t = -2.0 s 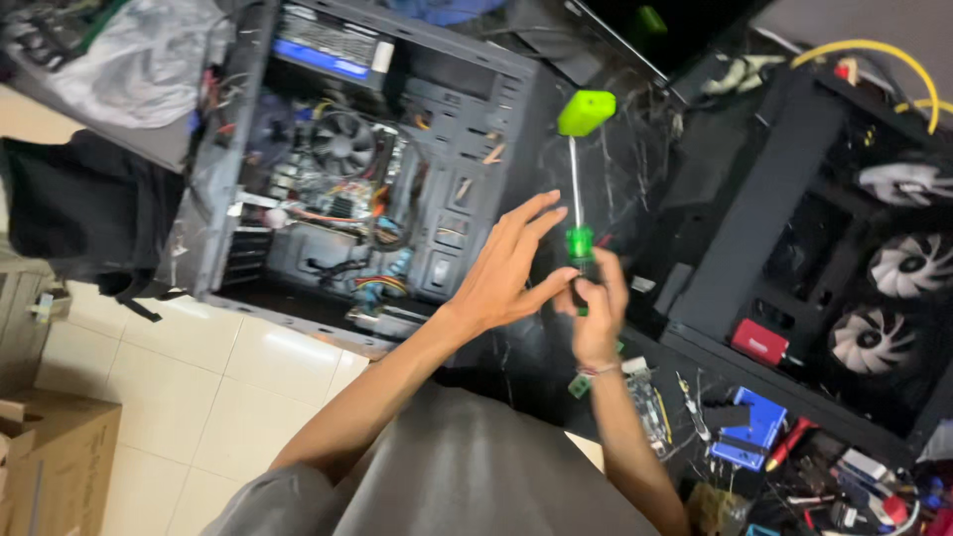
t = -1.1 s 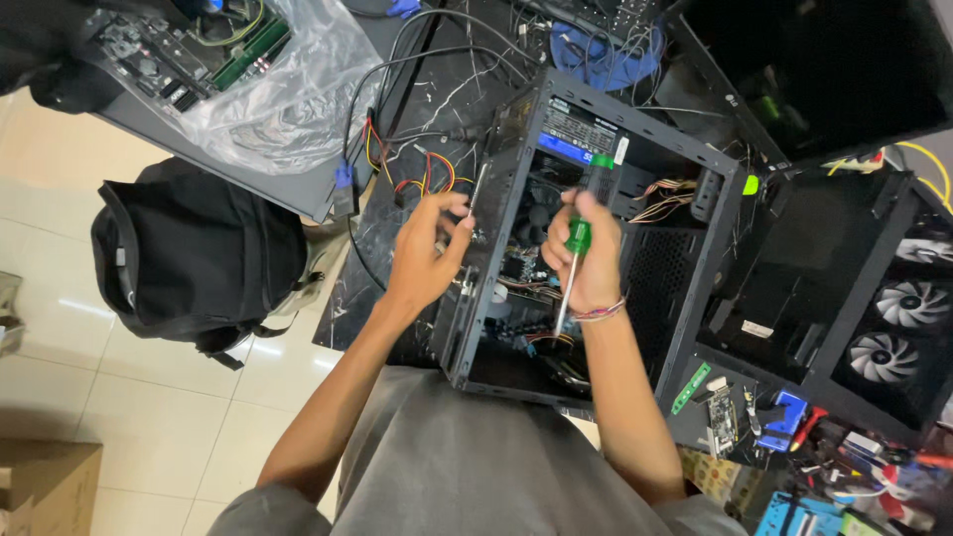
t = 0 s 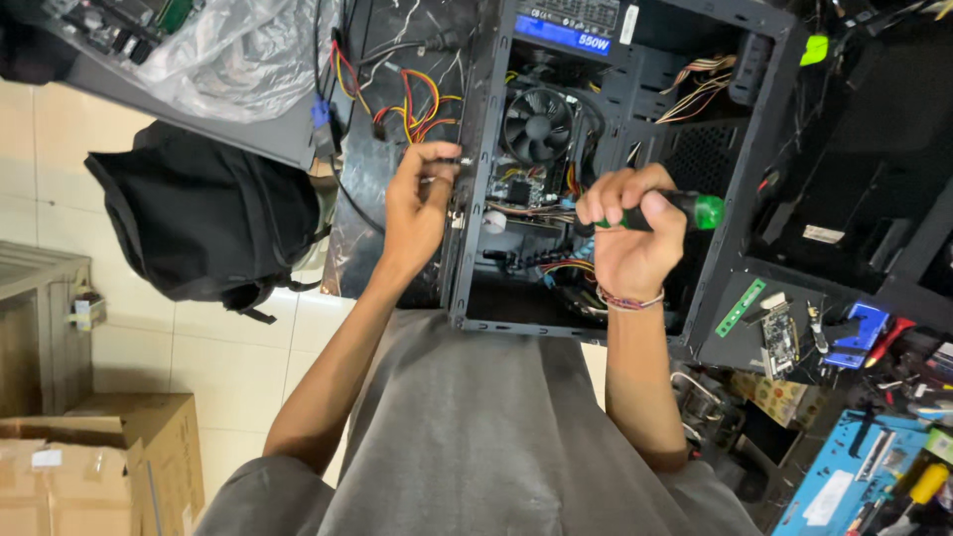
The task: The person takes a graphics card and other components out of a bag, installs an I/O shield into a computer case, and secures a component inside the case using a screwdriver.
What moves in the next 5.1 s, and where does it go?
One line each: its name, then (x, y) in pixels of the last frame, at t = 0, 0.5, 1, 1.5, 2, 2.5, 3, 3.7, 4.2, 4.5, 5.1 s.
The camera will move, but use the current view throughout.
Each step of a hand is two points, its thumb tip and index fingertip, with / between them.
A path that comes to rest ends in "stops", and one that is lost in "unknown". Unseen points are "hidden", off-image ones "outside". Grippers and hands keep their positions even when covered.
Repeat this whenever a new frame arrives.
green and black screwdriver: (628, 216) (545, 237) (491, 220) (464, 238) (468, 239) (468, 238) (468, 259) (456, 246) (448, 244) (443, 245) (449, 250)
left hand: (442, 177)/(453, 153) (451, 222)/(443, 202) (450, 227)/(442, 203) (449, 228)/(443, 203) (450, 230)/(444, 201) stops
right hand: (652, 198)/(630, 207) (559, 253)/(546, 246) (452, 224)/(471, 234) (435, 260)/(447, 252) (462, 280)/(450, 259) (448, 263)/(474, 221) (473, 285)/(458, 252) (445, 224)/(470, 221) (471, 247)/(447, 229) (419, 233)/(457, 219) (451, 228)/(446, 205)

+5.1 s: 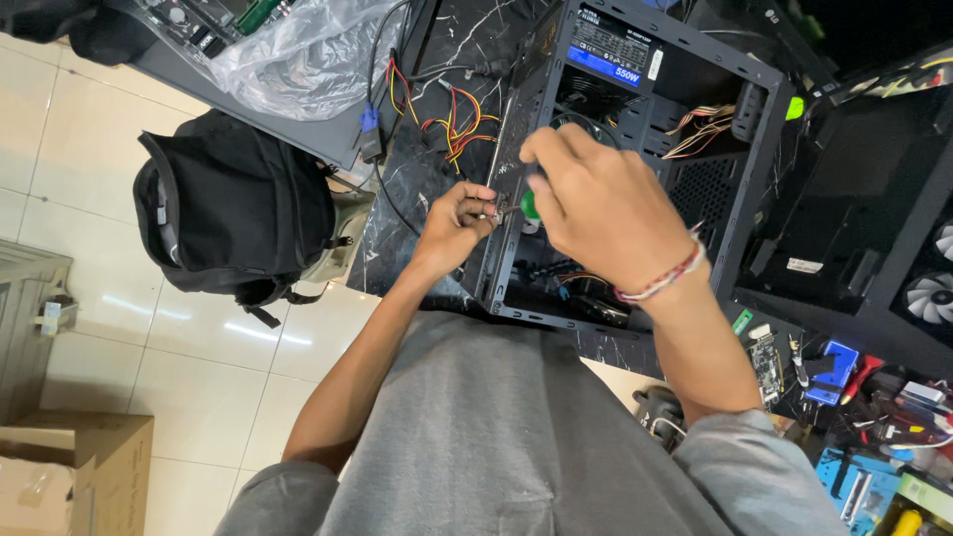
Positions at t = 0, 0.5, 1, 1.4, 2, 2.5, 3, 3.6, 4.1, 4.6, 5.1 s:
green and black screwdriver: (530, 205) (532, 200) (531, 198) (526, 196) (524, 201) (527, 191) (531, 190) (531, 199) (536, 198) (596, 212) (690, 323)
left hand: (494, 221)/(495, 198) (494, 221)/(494, 197) (494, 222)/(492, 197) (494, 221)/(492, 198) (493, 222)/(494, 198) (493, 223)/(494, 198) (495, 222)/(494, 198) (488, 225)/(502, 202) (494, 216)/(498, 207) (496, 193)/(499, 183) (682, 260)/(690, 253)
right hand: (536, 184)/(533, 165) (528, 171)/(561, 142) (534, 193)/(542, 178) (536, 189)/(540, 175) (543, 230)/(526, 195) (511, 208)/(533, 180) (509, 200)/(537, 179) (544, 198)/(535, 173) (545, 204)/(541, 182) (619, 230)/(616, 188) (629, 333)/(619, 330)

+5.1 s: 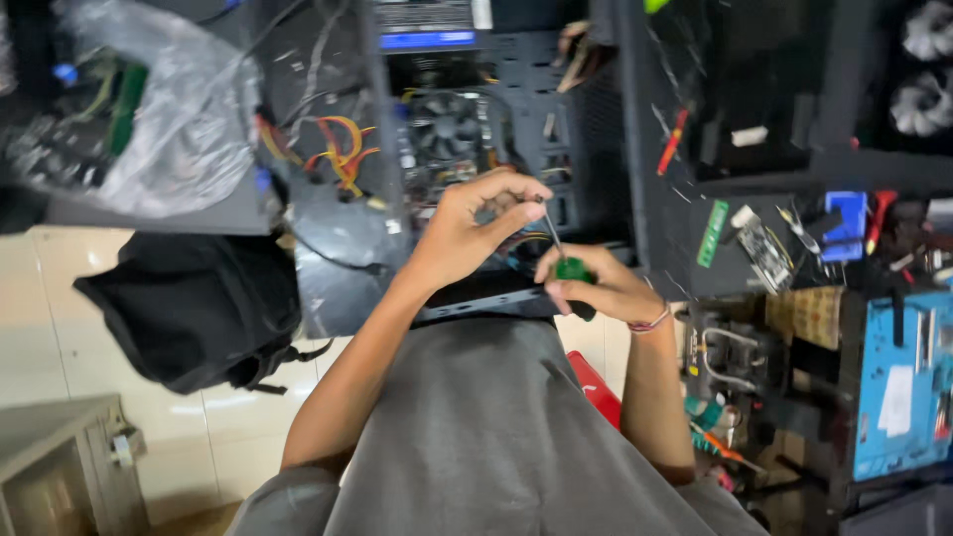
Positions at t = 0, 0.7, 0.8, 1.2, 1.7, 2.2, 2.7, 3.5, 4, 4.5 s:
green and black screwdriver: (567, 266) (825, 322) (830, 324) (842, 296) (860, 285) (857, 288) (889, 257) stops
left hand: (543, 205)/(548, 196) (820, 284)/(823, 271) (815, 283)/(816, 269) (830, 262)/(837, 256) (858, 231)/(859, 223) (857, 275)/(860, 272) (868, 291)/(872, 289) outside outside outside
right hand: (548, 288)/(542, 288) (822, 339)/(810, 318) (831, 338)/(822, 318) (839, 304)/(838, 296) (859, 295)/(858, 287) (856, 296)/(858, 289) (876, 263)/(905, 248) outside (952, 392)/(929, 379) (930, 391)/(920, 388)

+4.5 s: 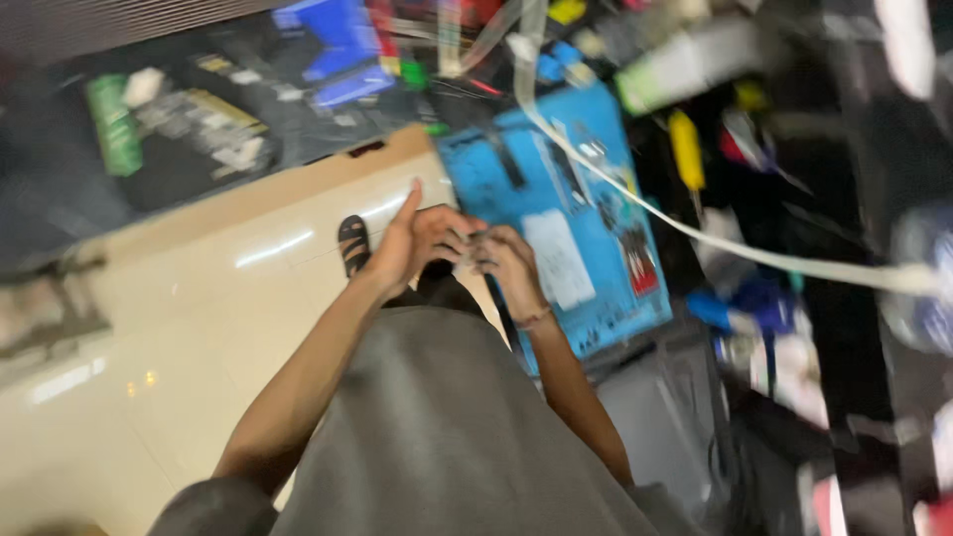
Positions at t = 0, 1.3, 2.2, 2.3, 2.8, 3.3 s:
left hand: (413, 182)/(472, 232) outside outside outside outside outside
right hand: (488, 239)/(483, 239) outside outside outside outside outside

